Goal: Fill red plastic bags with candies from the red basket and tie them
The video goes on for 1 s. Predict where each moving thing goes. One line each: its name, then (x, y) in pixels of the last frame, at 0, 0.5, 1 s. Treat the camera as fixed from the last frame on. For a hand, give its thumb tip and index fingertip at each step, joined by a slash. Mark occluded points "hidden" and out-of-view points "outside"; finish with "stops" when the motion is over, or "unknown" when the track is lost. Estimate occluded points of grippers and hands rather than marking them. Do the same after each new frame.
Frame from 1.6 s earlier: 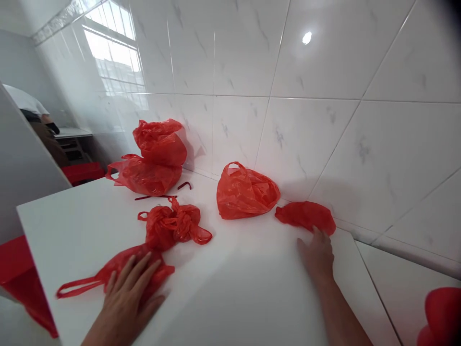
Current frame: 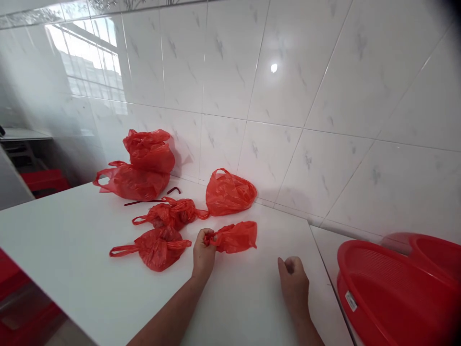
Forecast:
red plastic bag: (235, 236) (258, 250) (258, 245)
left hand: (218, 239)/(216, 234) (242, 269)/(241, 261) (225, 245)/(225, 246)
right hand: (279, 260)/(283, 270) (274, 259)/(270, 257) (310, 256)/(299, 247)

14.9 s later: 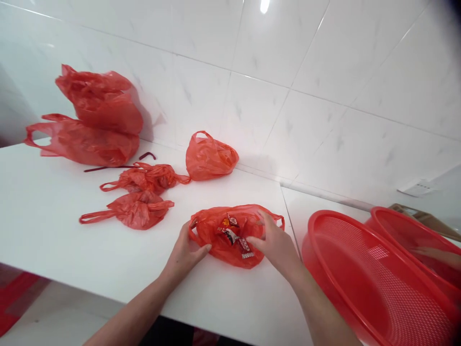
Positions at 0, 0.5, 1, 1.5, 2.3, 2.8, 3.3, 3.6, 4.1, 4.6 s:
red plastic bag: (232, 235) (238, 231) (236, 233) (248, 221) (246, 224) (246, 225) (247, 225) (248, 220) (242, 227) (236, 254)
left hand: (208, 242)/(198, 218) (208, 242)/(204, 220) (213, 223)/(199, 205) (213, 198)/(213, 190) (213, 213)/(210, 204) (211, 213)/(210, 205) (210, 212)/(210, 208) (209, 203)/(208, 203) (216, 184)/(212, 183) (240, 220)/(244, 211)
right hand: (252, 237)/(256, 217) (272, 261)/(268, 260) (257, 233)/(280, 214) (278, 217)/(278, 214) (272, 227)/(272, 222) (275, 228)/(273, 223) (283, 229)/(278, 222) (301, 225)/(293, 214) (319, 204)/(302, 201) (234, 222)/(232, 219)

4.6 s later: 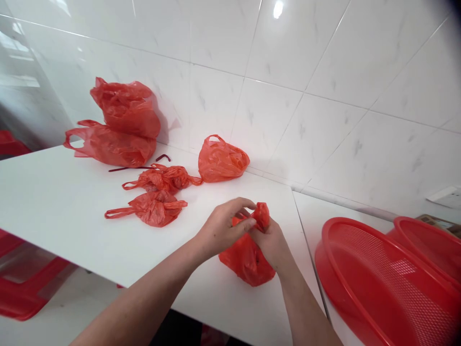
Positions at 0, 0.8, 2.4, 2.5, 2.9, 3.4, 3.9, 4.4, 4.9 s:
red plastic bag: (249, 255) (250, 262) (242, 251) (239, 253) (231, 252) (131, 191) (127, 193) stops
bundle of red plastic bags: (223, 161) (223, 161) (223, 161) (223, 161) (223, 161) (223, 161) (223, 160) (226, 167) (228, 174)
left hand: (253, 222)/(257, 213) (241, 230)/(244, 236) unknown
right hand: (247, 223)/(244, 221) (250, 246)/(254, 244) (240, 278)/(239, 238) (233, 266)/(231, 245) (233, 262)/(237, 241) (244, 247)/(241, 246) (240, 238)/(237, 240) (240, 236)/(238, 232) (231, 196)/(240, 180)

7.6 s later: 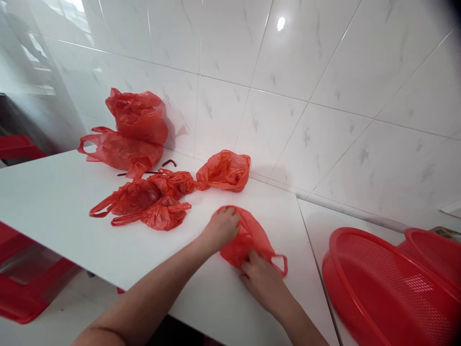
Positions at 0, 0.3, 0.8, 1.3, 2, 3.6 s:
red plastic bag: (246, 239) (248, 235) (244, 237) (247, 248) (249, 244) (253, 224)
red plastic basket: (435, 250) (435, 250) (435, 250) (435, 250) (435, 250) (357, 238)
left hand: (238, 229)/(239, 227) (227, 236)/(241, 221) (210, 226)/(223, 221) (234, 256)/(239, 235) unknown
right hand: (246, 272)/(243, 275) (251, 254)/(246, 260) (250, 251)/(249, 235) (259, 268)/(257, 239) (260, 255)/(261, 231) (362, 297)/(350, 286)

